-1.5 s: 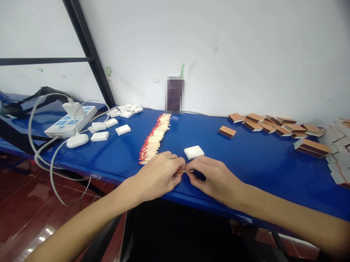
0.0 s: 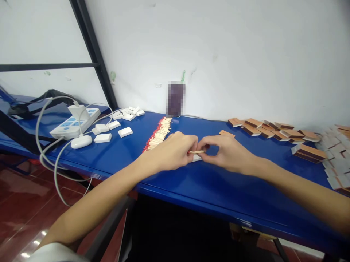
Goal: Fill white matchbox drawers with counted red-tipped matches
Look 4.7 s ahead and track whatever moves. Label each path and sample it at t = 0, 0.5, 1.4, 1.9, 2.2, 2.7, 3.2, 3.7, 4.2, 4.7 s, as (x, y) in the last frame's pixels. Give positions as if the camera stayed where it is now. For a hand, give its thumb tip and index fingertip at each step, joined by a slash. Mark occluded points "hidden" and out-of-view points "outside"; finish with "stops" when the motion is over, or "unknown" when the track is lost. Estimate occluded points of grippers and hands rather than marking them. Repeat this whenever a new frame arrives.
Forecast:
white matchbox drawer: (196, 158) (196, 158) (197, 163) (194, 163) (192, 163) stops
small bunch of red-tipped matches: (197, 152) (195, 155) (194, 162) (193, 165) (193, 165) (193, 165) stops
left hand: (192, 157)/(190, 157) (199, 159)/(191, 159) (191, 163)/(189, 165) (190, 167)/(187, 166) (187, 166)/(187, 166) (186, 167)/(185, 164) (187, 167)/(185, 166) (149, 156)/(146, 159) (150, 168)/(147, 171) (144, 164)/(145, 168)
right hand: (199, 155)/(197, 156) (195, 159)/(198, 161) (201, 161)/(197, 167) (200, 168)/(192, 170) (198, 169)/(191, 170) (197, 168)/(189, 169) (197, 170)/(188, 170) (197, 170)/(190, 169) (200, 167)/(191, 165) (201, 169)/(191, 165)

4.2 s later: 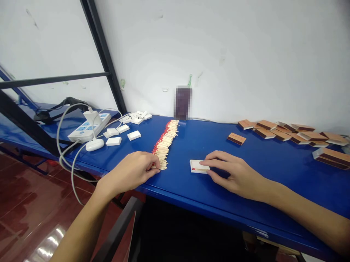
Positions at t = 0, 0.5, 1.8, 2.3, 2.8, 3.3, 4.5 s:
left hand: (159, 169)/(156, 173) (154, 166)/(154, 170) (157, 171)/(159, 172) (154, 170)/(158, 171) (154, 171)/(150, 168) (153, 171)/(152, 169) (151, 173)/(157, 168)
right hand: (210, 170)/(200, 168) (211, 172)/(200, 167) (210, 172)/(200, 169) (209, 174)/(200, 172) (167, 175)/(167, 175) (168, 176)/(165, 176) (167, 178)/(167, 182)

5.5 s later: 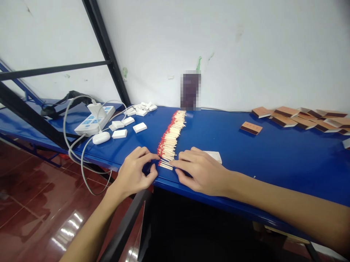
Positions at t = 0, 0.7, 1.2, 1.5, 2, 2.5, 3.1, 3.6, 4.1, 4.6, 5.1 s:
small bunch of red-tipped matches: (166, 166) (166, 165) (165, 165) (171, 169) (191, 173) hidden hidden hidden hidden hidden hidden
left hand: (153, 164)/(160, 160) (154, 164)/(161, 160) (154, 164)/(161, 159) (155, 164)/(162, 159) (155, 167)/(168, 160) (154, 167)/(166, 158) (154, 165)/(161, 161) (154, 165)/(162, 161) (158, 165)/(161, 162) (158, 165)/(161, 164) (157, 167)/(161, 165)
right hand: (177, 169)/(172, 170) (174, 176)/(163, 170) (173, 179)/(165, 170) (181, 184)/(171, 174) (201, 183)/(188, 177) (174, 171)/(170, 169) (175, 172)/(169, 171) (175, 172)/(167, 170) (175, 174)/(165, 170) (171, 161)/(171, 162) (168, 161)/(170, 165)

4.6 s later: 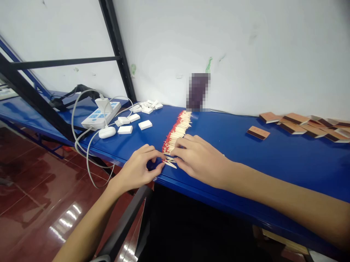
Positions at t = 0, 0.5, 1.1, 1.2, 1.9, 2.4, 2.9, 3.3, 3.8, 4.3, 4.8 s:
small bunch of red-tipped matches: hidden hidden (199, 175) (199, 175) (197, 172) (202, 174) (228, 173) (241, 169) (216, 156) (215, 159) (216, 159)
few red-tipped matches: (170, 164) (169, 164) (169, 165) (169, 165) (173, 166) (178, 168) (202, 165) (223, 156) (213, 160) hidden hidden
left hand: (163, 163)/(165, 162) (162, 164)/(165, 163) (160, 166)/(164, 165) (160, 166)/(163, 166) (168, 165)/(168, 167) (171, 165)/(173, 167) (196, 165)/(190, 167) (216, 157)/(212, 159) (195, 143)/(198, 145) (167, 144)/(166, 148) (166, 144)/(165, 147)
right hand: (176, 159)/(175, 160) (173, 159)/(174, 164) (185, 160)/(189, 165) (193, 161)/(199, 166) (200, 177)/(205, 183) (203, 173)/(208, 178) (233, 176)/(238, 182) (244, 170)/(250, 176) (217, 155)/(220, 159) (220, 166)/(215, 159) (220, 166)/(218, 159)

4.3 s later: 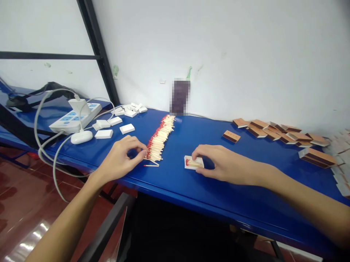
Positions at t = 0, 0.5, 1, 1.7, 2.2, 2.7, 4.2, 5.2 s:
left hand: (147, 150)/(147, 153) (146, 149)/(146, 153) (144, 161)/(145, 160) (140, 160)/(142, 161) (145, 164)/(145, 165) (148, 164)/(146, 169) (150, 166)/(144, 168) (150, 160)/(148, 162)
right hand: (197, 170)/(194, 163) (198, 170)/(197, 163) (170, 171)/(170, 166) (159, 168)/(161, 173) (159, 168)/(158, 166) (159, 168)/(161, 173) stops

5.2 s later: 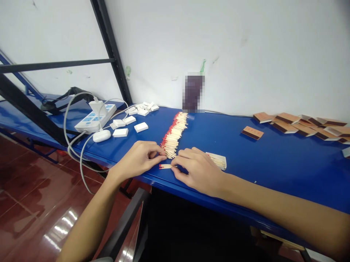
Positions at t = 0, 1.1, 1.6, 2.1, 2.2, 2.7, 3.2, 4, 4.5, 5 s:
left hand: (165, 157)/(163, 159) (158, 161)/(158, 164) (161, 166)/(160, 169) (162, 158)/(161, 160) (162, 159)/(161, 160) (159, 156)/(159, 156) (161, 157)/(159, 159) (161, 162)/(159, 164) (160, 158)/(164, 161) (161, 157)/(168, 159)
right hand: (174, 166)/(175, 170) (174, 168)/(174, 171) (175, 169)/(176, 174) (175, 169)/(174, 172) (176, 168)/(175, 172) (175, 168)/(171, 168) (175, 169)/(173, 171) (175, 168)/(169, 159) (175, 169)/(172, 169) (175, 168)/(170, 166)

